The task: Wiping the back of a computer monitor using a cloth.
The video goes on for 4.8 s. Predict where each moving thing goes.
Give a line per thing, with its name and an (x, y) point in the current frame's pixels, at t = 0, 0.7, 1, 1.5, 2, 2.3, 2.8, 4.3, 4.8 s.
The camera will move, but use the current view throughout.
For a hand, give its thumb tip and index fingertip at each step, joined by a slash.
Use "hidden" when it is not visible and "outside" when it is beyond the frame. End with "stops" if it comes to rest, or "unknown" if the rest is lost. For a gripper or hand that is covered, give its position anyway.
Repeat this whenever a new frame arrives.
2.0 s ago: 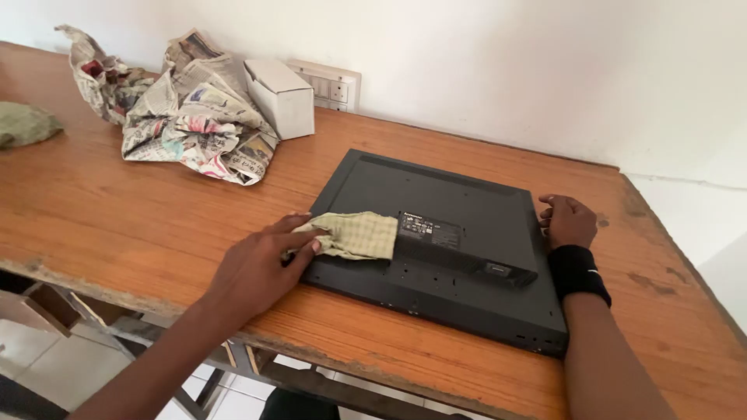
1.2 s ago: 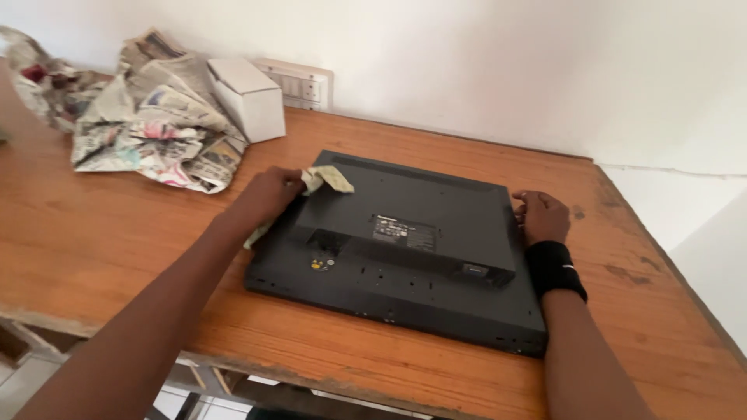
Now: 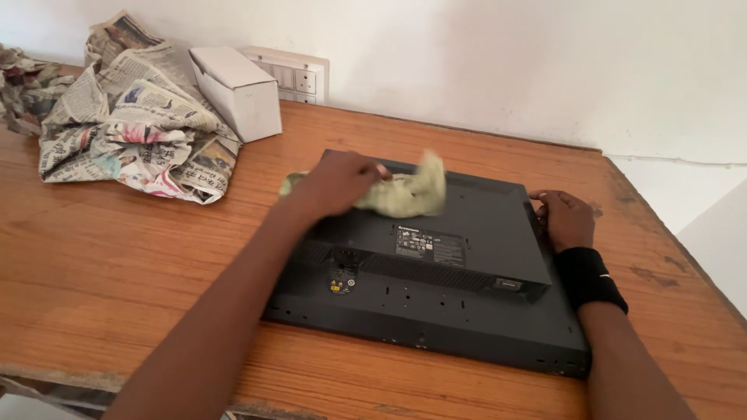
light green checked cloth: (391, 194) (449, 210) (421, 182) (429, 201) (427, 198) (507, 275) (383, 189) (422, 277) (447, 240)
left hand: (375, 162)/(378, 165) (442, 198)/(429, 196) (419, 171)/(414, 165) (444, 239)/(437, 218) (445, 237)/(457, 213) (502, 298)/(518, 291) (375, 187)/(368, 161) (461, 255)/(466, 206) (458, 217)/(462, 206)

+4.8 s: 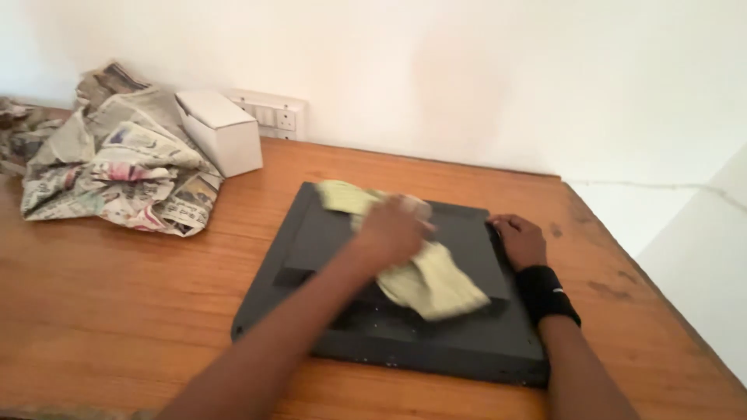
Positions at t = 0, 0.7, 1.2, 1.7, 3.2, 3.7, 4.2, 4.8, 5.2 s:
light green checked cloth: (414, 262) (391, 244) (457, 324) (409, 280) (452, 320) (449, 317) (439, 291) (468, 348) (481, 326)
left hand: (422, 241)/(427, 230) (391, 212)/(368, 190) (504, 299)/(509, 271) (425, 237)/(419, 212) (484, 286)/(487, 258) (486, 277)/(484, 249) (458, 257)/(444, 228) (504, 324)/(508, 286) (511, 278)/(498, 245)
right hand: (500, 219)/(493, 221) (503, 223)/(494, 223) (506, 226)/(497, 226) (500, 227)/(492, 228) outside unknown

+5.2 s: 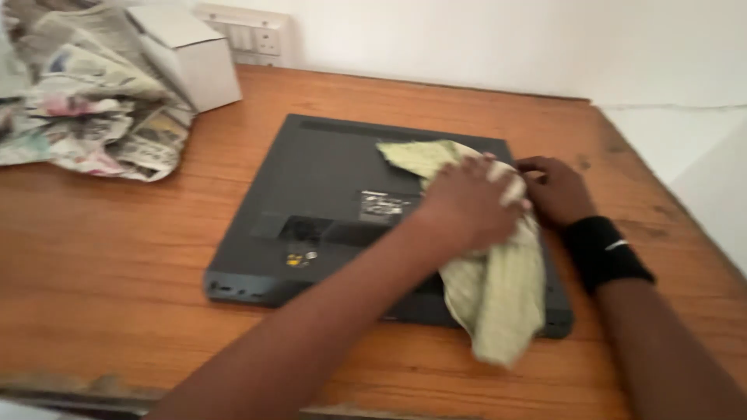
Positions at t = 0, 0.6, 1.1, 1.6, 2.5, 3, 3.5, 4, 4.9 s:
light green checked cloth: (488, 254) (506, 249) (438, 299) (311, 308) (515, 233) (479, 172) (500, 176) (475, 169) (302, 136)
left hand: (524, 202)/(510, 167) (541, 213)/(530, 169) (464, 354)/(514, 302) (354, 334)/(391, 278) (539, 277)/(539, 240) (505, 208)/(500, 174) (498, 139)/(492, 113) (486, 148)/(477, 145) (304, 121)/(307, 114)
right hand: (524, 174)/(521, 163) (526, 182)/(517, 164) (523, 178)/(514, 172) (516, 181)/(515, 172) (549, 179)/(540, 177) (543, 184)/(543, 179) (547, 188)/(541, 184) (547, 188)/(540, 188) (536, 181)/(532, 173)

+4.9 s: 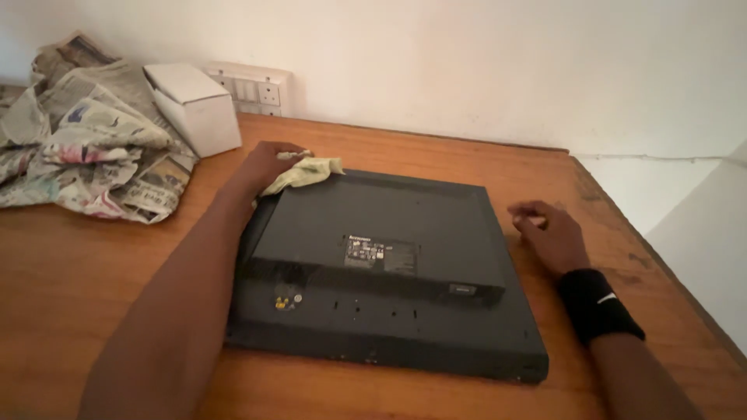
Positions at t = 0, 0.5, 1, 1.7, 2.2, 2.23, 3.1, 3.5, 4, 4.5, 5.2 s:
light green checked cloth: (301, 174) (286, 185) (263, 230) (254, 263) (295, 178) (297, 178) (259, 285) (272, 273) (293, 221) (290, 206) (258, 261)
left hand: (304, 160)/(307, 154) (274, 179)/(285, 164) (250, 216)/(258, 199) (236, 238)/(245, 217) (277, 176)/(272, 143) (279, 175)/(274, 142) (236, 266)/(259, 224) (293, 227)/(295, 186) (293, 184)/(307, 167) (300, 176)/(278, 152) (285, 212)/(267, 173)
right hand: (517, 218)/(513, 211) (491, 219)/(482, 198) (484, 216)/(477, 195) (482, 215)/(474, 194) (487, 218)/(480, 198) (487, 218)/(480, 198) (483, 214)/(477, 197) (484, 215)/(480, 199) (342, 325)/(332, 253) (311, 287)/(305, 238) (316, 282)/(326, 229)

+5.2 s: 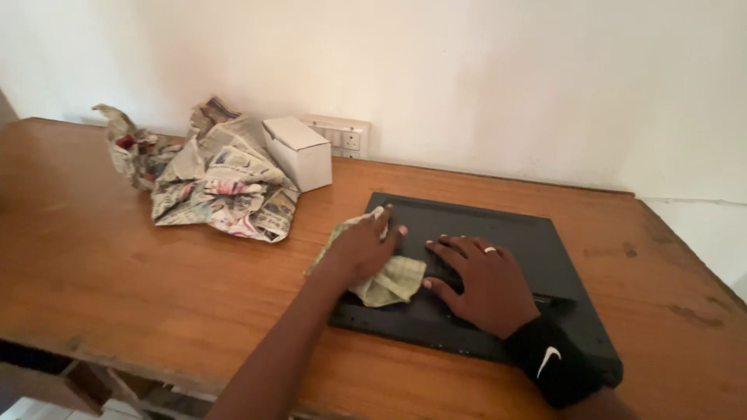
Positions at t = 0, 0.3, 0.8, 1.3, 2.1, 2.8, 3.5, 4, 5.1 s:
light green checked cloth: (376, 268) (384, 248) (365, 274) (355, 296) (357, 305) (384, 311) (376, 292) (324, 301) (480, 332)
left hand: (402, 230)/(383, 203) (404, 207)/(395, 193) (387, 245)/(377, 215) (358, 275)/(370, 254) (363, 285)/(373, 274) (409, 318)/(420, 306) (353, 199)/(364, 215) (357, 237)/(365, 215) (364, 238)/(373, 219)
right hand: (427, 282)/(433, 243) (426, 280)/(434, 243) (424, 278)/(432, 239) (425, 282)/(433, 244) (425, 284)/(432, 247) (430, 274)/(431, 245) (410, 324)/(404, 297) (319, 326)/(313, 292) (482, 359)/(453, 311)

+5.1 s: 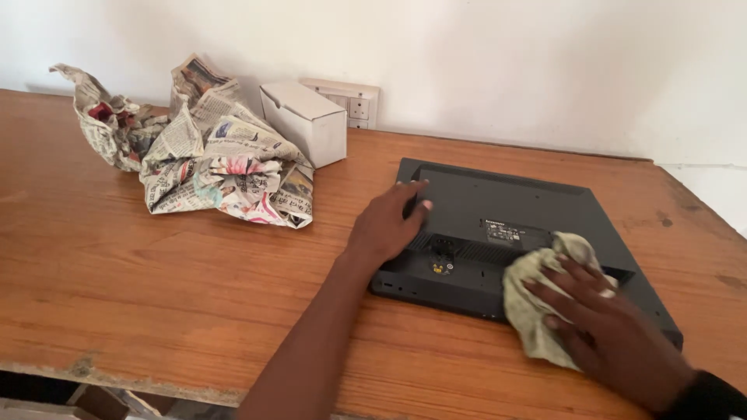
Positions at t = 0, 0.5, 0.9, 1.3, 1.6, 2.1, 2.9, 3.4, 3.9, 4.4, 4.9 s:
light green checked cloth: (551, 297) (438, 267) (507, 296) (454, 273) (530, 290) (626, 295) (544, 299) (552, 306) (411, 287) (656, 327) (438, 286)
left hand: (418, 203)/(421, 183) (420, 205)/(426, 184) (420, 202)/(424, 182) (419, 203)/(424, 184) (421, 204)/(426, 186) (426, 206)/(434, 189) stops
right hand: (553, 324)/(519, 277) (438, 284)/(415, 251) (508, 316)/(485, 270) (444, 300)/(429, 251) (522, 329)/(505, 273) (606, 343)/(611, 279) (563, 348)/(536, 290) (561, 342)/(541, 301) (440, 317)/(412, 291) (678, 357)/(665, 325) (467, 324)/(442, 291)

